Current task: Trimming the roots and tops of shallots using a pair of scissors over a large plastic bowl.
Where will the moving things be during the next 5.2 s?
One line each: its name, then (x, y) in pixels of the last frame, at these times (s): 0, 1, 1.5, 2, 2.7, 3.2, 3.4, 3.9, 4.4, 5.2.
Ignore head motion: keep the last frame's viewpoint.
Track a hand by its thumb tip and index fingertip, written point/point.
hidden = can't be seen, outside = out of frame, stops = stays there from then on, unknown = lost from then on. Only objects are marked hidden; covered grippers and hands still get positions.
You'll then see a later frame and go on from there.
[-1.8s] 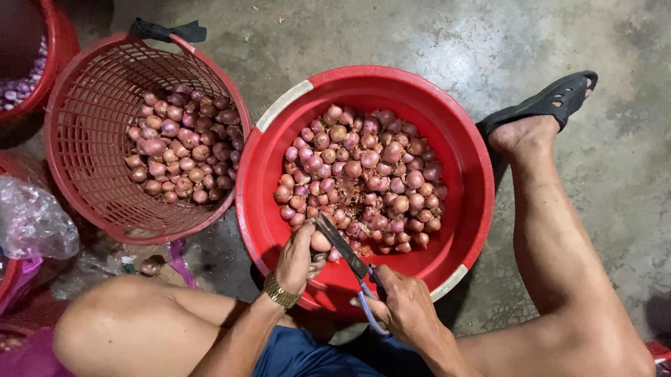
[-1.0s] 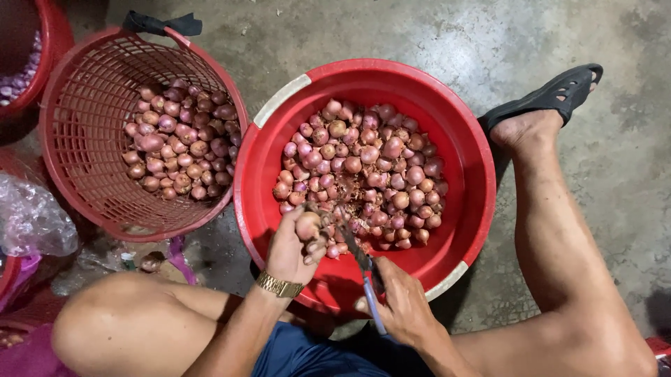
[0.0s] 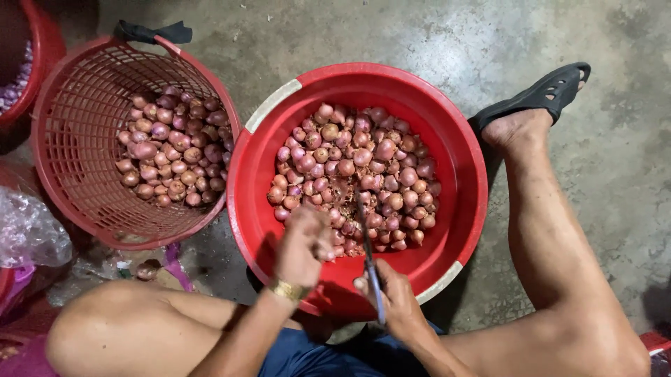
scissors with lavender handles: (370, 262) (400, 240) (355, 264) (362, 268) (373, 261) (365, 261) (368, 257) (366, 258) (361, 260) (420, 236)
golden-brown shallot: hidden (374, 188) (328, 230) (330, 236) (316, 213) (318, 215) (322, 214) (328, 214) (322, 211) hidden
left hand: (312, 213)/(312, 212) (370, 188)/(372, 175) (318, 243)/(321, 216) (321, 235)/(325, 223) (303, 215)/(314, 199) (306, 211)/(321, 192) (310, 215)/(319, 197) (323, 225)/(314, 205) (322, 222)/(313, 193) (377, 189)/(379, 178)
right hand: (587, 77)/(526, 97) (589, 83)/(520, 90) (573, 82)/(526, 76) (591, 78)/(526, 97) (596, 83)/(535, 93) (595, 87)/(531, 95) (596, 85)/(528, 101) (601, 79)/(529, 107) (605, 82)/(525, 114) (606, 88)/(538, 96)

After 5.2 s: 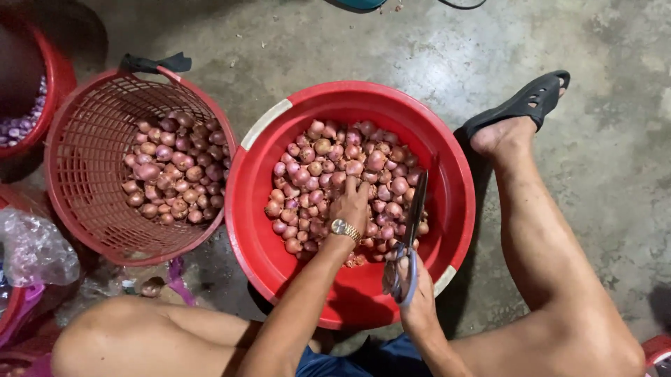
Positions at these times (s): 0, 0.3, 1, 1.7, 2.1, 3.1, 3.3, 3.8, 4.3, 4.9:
scissors with lavender handles: (408, 240) (388, 251) (365, 266) (384, 249) (364, 259) (352, 272) (361, 268) (351, 265) (353, 269) (366, 261)
small tan shallot: hidden (354, 197) (304, 229) hidden hidden hidden hidden hidden hidden hidden
brown shallot: hidden hidden hidden hidden (329, 199) (312, 235) (297, 227) (312, 229) (314, 232) (244, 204)
left hand: (365, 196)/(367, 186) (354, 209)/(355, 188) (300, 234)/(298, 217) (350, 192)/(346, 175) (333, 217)/(336, 189) (316, 251)/(315, 225) (296, 232)/(301, 217) (305, 230)/(315, 234) (318, 240)/(315, 219) (236, 199)/(249, 203)
right hand: (564, 88)/(510, 100) (552, 96)/(504, 90) (555, 91)/(506, 104) (542, 98)/(500, 82) (557, 106)/(510, 90) (546, 83)/(498, 127) (543, 83)/(498, 113) (547, 86)/(513, 87) (544, 82)/(505, 101) (544, 90)/(502, 78)

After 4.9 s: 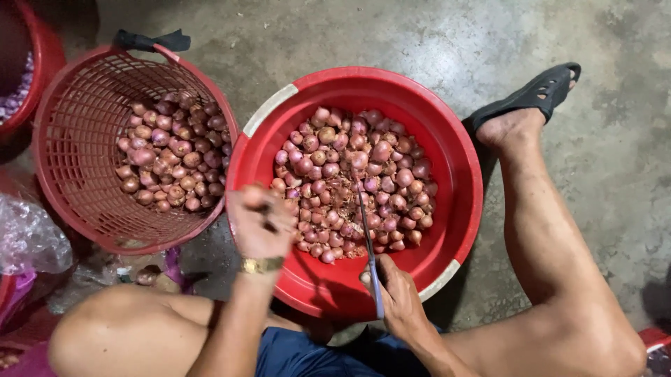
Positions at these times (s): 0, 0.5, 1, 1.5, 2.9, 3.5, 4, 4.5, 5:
scissors with lavender handles: (371, 254) (364, 258) (380, 251) (368, 256) (359, 271) (358, 264) (355, 268) stops
pink shallot: hidden hidden (360, 209) (319, 239) (329, 232) (322, 228) (319, 226) (312, 223) (315, 235)
left hand: (245, 190)/(259, 195) (394, 219)/(405, 205) (372, 221)/(375, 200) (325, 245)/(323, 217) (337, 241)/(321, 225) (327, 235)/(314, 222) (325, 229)/(314, 221) (298, 215)/(305, 227) (310, 224)/(312, 229)
right hand: (560, 84)/(515, 71) (554, 84)/(509, 73) (567, 103)/(517, 78) (554, 83)/(505, 91) (567, 83)/(506, 108) (571, 83)/(514, 110) (562, 85)/(516, 89) (565, 93)/(516, 86) (561, 84)/(513, 92)

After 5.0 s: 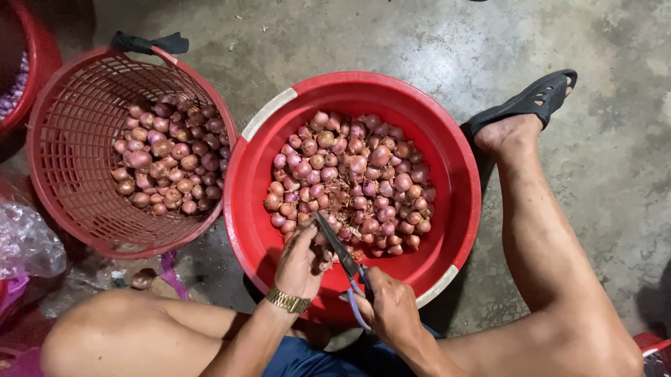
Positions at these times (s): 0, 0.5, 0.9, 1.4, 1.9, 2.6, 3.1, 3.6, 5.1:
scissors with lavender handles: (351, 269) (352, 269) (351, 270) (358, 271) (365, 263) (357, 266) (359, 265) (356, 264) (486, 239)
reddish-pink shallot: hidden hidden hidden (409, 222) (336, 224) (332, 240) (323, 223) (323, 236) hidden
left hand: (313, 223)/(314, 228) (310, 190)/(316, 190) (395, 235)/(395, 216) (415, 228)/(408, 215) (327, 228)/(335, 203) (323, 237)/(330, 227) (315, 229)/(320, 210) (331, 239)/(326, 233) (394, 248)/(399, 230)
right hand: (567, 86)/(517, 93) (569, 88)/(514, 84) (555, 92)/(516, 80) (607, 92)/(526, 96) (572, 83)/(524, 74) (562, 94)/(515, 84) (557, 96)/(513, 79) (553, 88)/(509, 77) (580, 89)/(509, 101)

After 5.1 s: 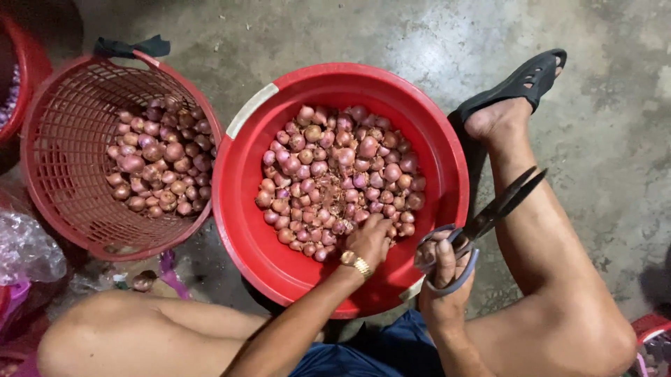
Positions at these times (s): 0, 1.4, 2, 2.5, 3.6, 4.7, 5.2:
scissors with lavender handles: (477, 226) (355, 259) (352, 261) (357, 262) (351, 258) (353, 261) (353, 266)
left hand: (387, 240)/(392, 221) (321, 240)/(314, 218) (301, 228)/(305, 208) (311, 230)/(311, 217) (304, 226)/(313, 214) (294, 216)/(311, 225) (299, 221)/(309, 227)
right hand: (560, 66)/(496, 84) (554, 67)/(505, 84) (554, 65)/(498, 98) (550, 70)/(506, 75) (552, 62)/(500, 96) stops

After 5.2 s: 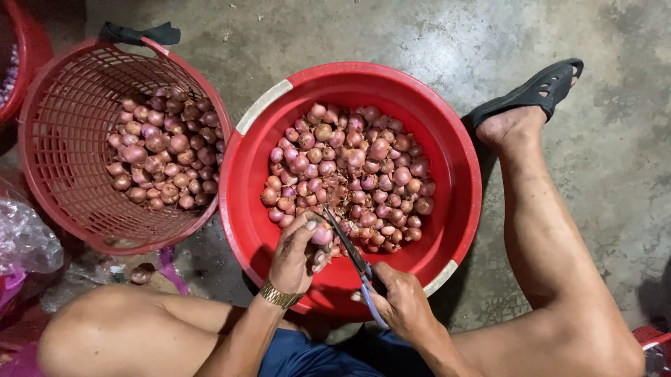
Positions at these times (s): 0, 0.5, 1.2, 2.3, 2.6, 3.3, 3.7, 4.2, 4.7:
scissors with lavender handles: (361, 267) (358, 266) (370, 261) (451, 226) (451, 228) (365, 268) (355, 259) (358, 263) (355, 256)
purple-pink shallot: (322, 234) (321, 236) (323, 220) hidden hidden hidden hidden hidden hidden
left hand: (312, 220)/(322, 227) (315, 222)/(322, 228) (307, 213)/(328, 206) (310, 202)/(313, 192) (376, 229)/(375, 218) (328, 248)/(324, 206) (320, 253)/(318, 216) (328, 247)/(328, 223) (322, 242)/(315, 208)
right hand: (581, 72)/(517, 98) (576, 75)/(522, 88) (573, 74)/(512, 96) (580, 76)/(522, 78) (578, 82)/(502, 98) (595, 84)/(538, 89) (575, 85)/(511, 122) (576, 75)/(508, 118) (575, 76)/(521, 98)

